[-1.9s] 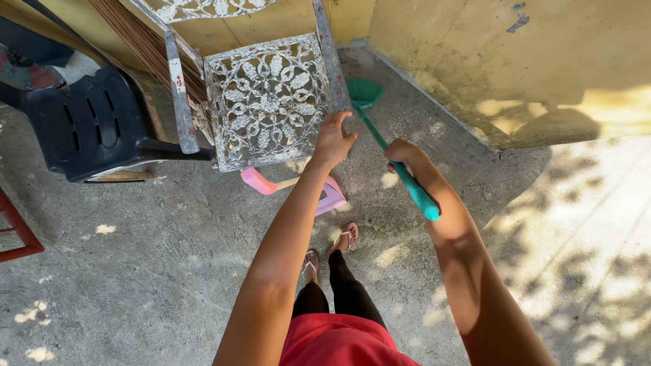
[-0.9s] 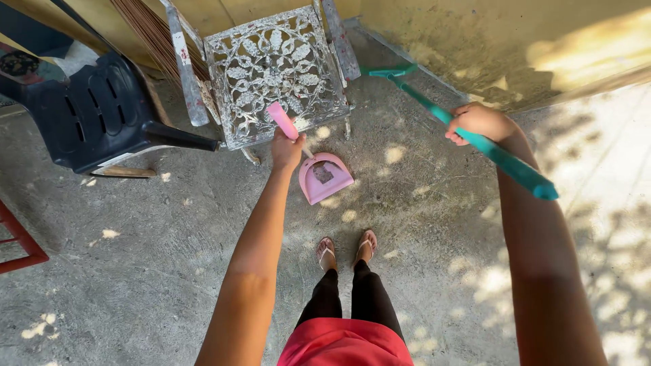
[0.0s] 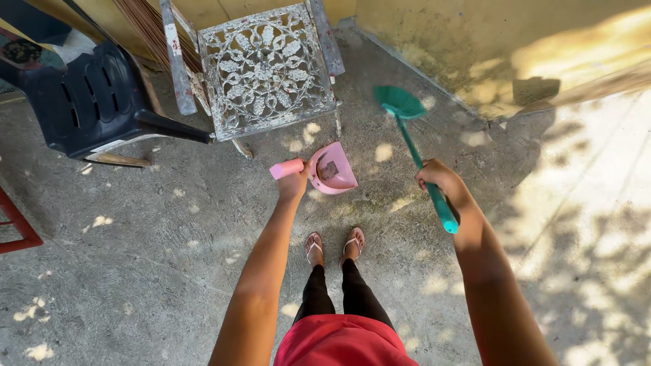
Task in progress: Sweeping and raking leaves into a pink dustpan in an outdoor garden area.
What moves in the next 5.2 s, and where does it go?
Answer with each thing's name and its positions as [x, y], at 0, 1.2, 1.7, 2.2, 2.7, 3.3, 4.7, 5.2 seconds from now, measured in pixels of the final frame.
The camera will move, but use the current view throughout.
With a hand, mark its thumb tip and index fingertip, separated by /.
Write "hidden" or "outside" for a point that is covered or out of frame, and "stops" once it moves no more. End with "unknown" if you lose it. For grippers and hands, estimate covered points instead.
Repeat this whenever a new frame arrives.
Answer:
teal plastic broom: [416, 158] [451, 194] [460, 234] [513, 226] [520, 219] [425, 244] [279, 267] [238, 278]
pink long-handled dustpan: [323, 169] [327, 178] [334, 179] [374, 187] [364, 197] [314, 225] [235, 274] [219, 289]
left hand: [312, 162]/[306, 166] [315, 174]/[309, 182] [323, 176]/[315, 184] [377, 191]/[368, 196] [358, 205]/[351, 212] [291, 246]/[288, 253] [190, 321]/[194, 323] [173, 337]/[180, 342]
right hand: [415, 175]/[416, 170] [448, 219]/[448, 214] [485, 269]/[480, 247] [500, 245]/[504, 240] [539, 248]/[531, 228] [460, 266]/[442, 246] [310, 282]/[295, 259] [251, 279]/[247, 275]

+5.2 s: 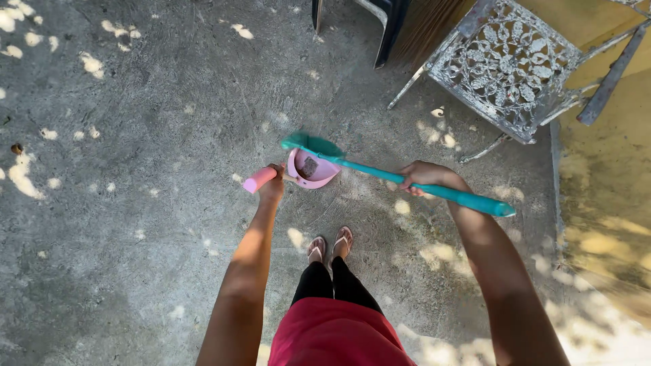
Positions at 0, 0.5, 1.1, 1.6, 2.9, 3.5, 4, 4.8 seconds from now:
teal plastic broom: [387, 176] [384, 96] [328, 97] [321, 145] [345, 257] [366, 308] outside outside
pink long-handled dustpan: [306, 169] [265, 130] [229, 105] [236, 120] [258, 200] [291, 225] [317, 260] [364, 333]
left hand: [283, 164]/[280, 172] [235, 131]/[234, 142] [212, 104]/[210, 112] [221, 114]/[219, 123] [245, 193]/[241, 193] [280, 218]/[273, 218] [306, 246]/[296, 242] [362, 321]/[350, 311]
right hand: [402, 187]/[390, 181] [391, 118]/[393, 119] [348, 117]/[347, 111] [333, 161]/[329, 156] [330, 280]/[334, 281] [345, 320]/[349, 321] outside outside

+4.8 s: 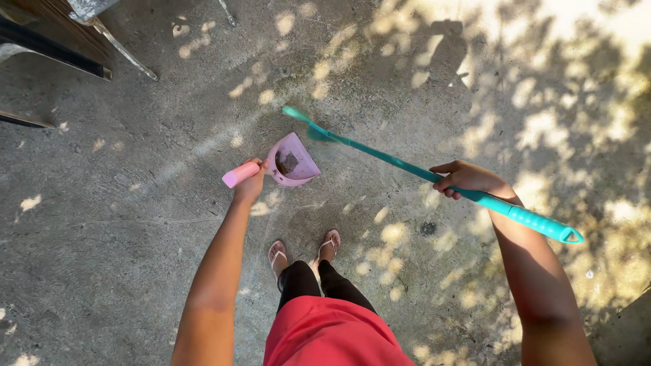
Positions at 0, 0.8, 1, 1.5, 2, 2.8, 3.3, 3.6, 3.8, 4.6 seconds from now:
teal plastic broom: [409, 168] [440, 175] [442, 179] [468, 216] [434, 244] [482, 273] [525, 287] [547, 325] [579, 339] [608, 326]
pink long-handled dustpan: [286, 163] [316, 148] [331, 149] [348, 154] [358, 164] [433, 198] [478, 219] [495, 230] [534, 244] [608, 248]
left hand: [269, 161]/[262, 170] [292, 142]/[282, 151] [314, 145]/[305, 150] [334, 145]/[324, 149] [350, 152]/[341, 156] [426, 182]/[415, 184] [467, 209]/[456, 208] [493, 210]/[476, 209] [533, 223]/[514, 218] [619, 230]/[602, 229]
right hand: [435, 190]/[425, 173] [452, 204]/[449, 188] [433, 199]/[436, 197] [475, 244]/[477, 228] [447, 273]/[442, 255] [490, 301]/[483, 283] [507, 303]/[507, 301] [554, 359]/[544, 338] outside/[565, 354] [598, 348]/[592, 347]

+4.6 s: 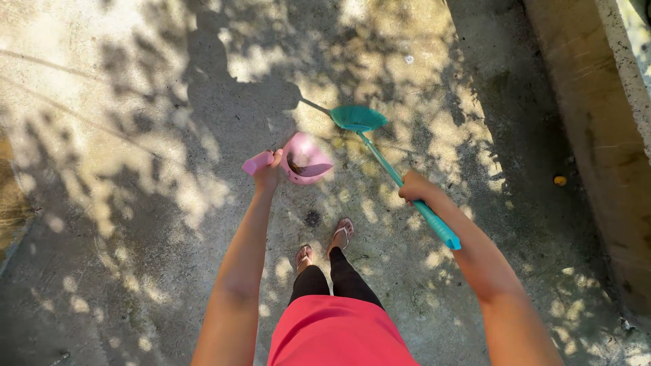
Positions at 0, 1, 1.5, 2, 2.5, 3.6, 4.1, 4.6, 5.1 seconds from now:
teal plastic broom: [389, 170] [386, 184] [363, 188] [362, 150] [365, 155] [457, 179] [432, 158] [417, 154] [351, 125]
pink long-handled dustpan: [299, 161] [279, 156] [281, 152] [257, 147] [260, 147] [337, 130] [333, 118] [321, 100] [284, 66]
left hand: [280, 150]/[278, 161] [256, 144]/[252, 151] [262, 136]/[256, 145] [230, 136]/[228, 146] [233, 137]/[228, 146] [327, 122]/[322, 126] [323, 106]/[313, 114] [315, 91]/[307, 100] [269, 53]/[263, 61]
right hand: [402, 195]/[405, 193] [402, 217]/[400, 194] [372, 214]/[374, 211] [363, 175]/[369, 175] [374, 184]/[378, 168] [415, 202]/[421, 203] [426, 177]/[428, 179] [431, 181]/[431, 174] [355, 144]/[357, 145]

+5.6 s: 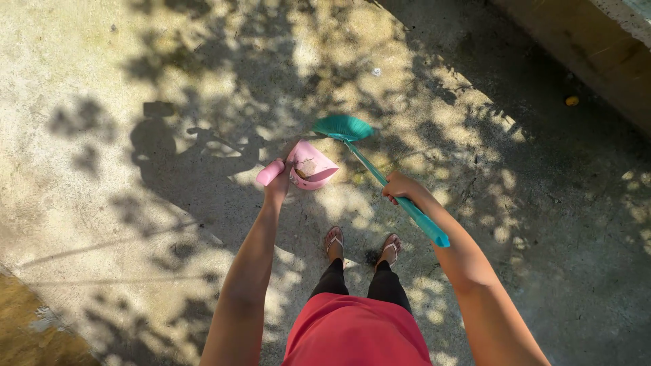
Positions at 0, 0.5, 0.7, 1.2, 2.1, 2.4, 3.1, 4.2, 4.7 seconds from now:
teal plastic broom: [376, 175] [500, 137] [553, 116] [601, 116] [582, 82] [566, 80] outside outside outside
pink long-handled dustpan: [306, 168] [368, 117] [416, 89] [498, 47] [519, 11] [519, 12] [620, 11] [604, 8] outside
small yellow fallen fruit: [572, 101] [572, 101] [572, 101] [572, 101] [572, 101] [572, 101] [572, 101] outside outside
left hand: [291, 159]/[288, 170] [362, 102]/[353, 111] [392, 88]/[388, 73] [485, 33]/[475, 42] outside/[500, 4] outside [610, 2]/[600, 7] outside outside
right hand: [384, 191]/[387, 180] [512, 159]/[506, 155] [557, 142]/[553, 142] [583, 130]/[581, 136] [567, 94]/[567, 99] [584, 98]/[570, 98] outside outside outside

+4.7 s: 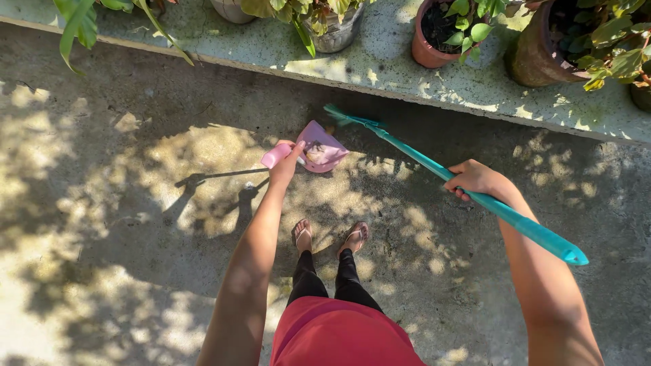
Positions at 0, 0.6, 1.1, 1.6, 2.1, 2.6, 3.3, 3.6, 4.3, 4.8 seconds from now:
teal plastic broom: [429, 164] [382, 172] [348, 154] [343, 149] [333, 159] [317, 170] [264, 145] [237, 180] [222, 172] [198, 121]
pink long-handled dustpan: [315, 149] [296, 152] [238, 167] [234, 168] [235, 167] [236, 171] [160, 198] [147, 207] [135, 210] [116, 181]
small yellow fallen fruit: [337, 128] [291, 154] [261, 164] [230, 174] [233, 170] [231, 173] [158, 204] [141, 211] [132, 216] [113, 188]
left hand: [302, 144]/[296, 148] [278, 149]/[273, 152] [216, 170]/[213, 174] [218, 164]/[214, 170] [218, 166]/[215, 170] [217, 171]/[219, 177] [123, 217]/[128, 224] [118, 215]/[124, 222] [102, 216]/[108, 222] [93, 189]/[96, 198]
right hand: [448, 187]/[445, 183] [398, 190]/[397, 187] [348, 172]/[351, 176] [350, 174]/[357, 161] [354, 175]/[351, 168] [332, 175]/[334, 176] [270, 162]/[273, 163] [253, 188]/[256, 176] [235, 178]/[239, 171] [206, 139]/[212, 137]

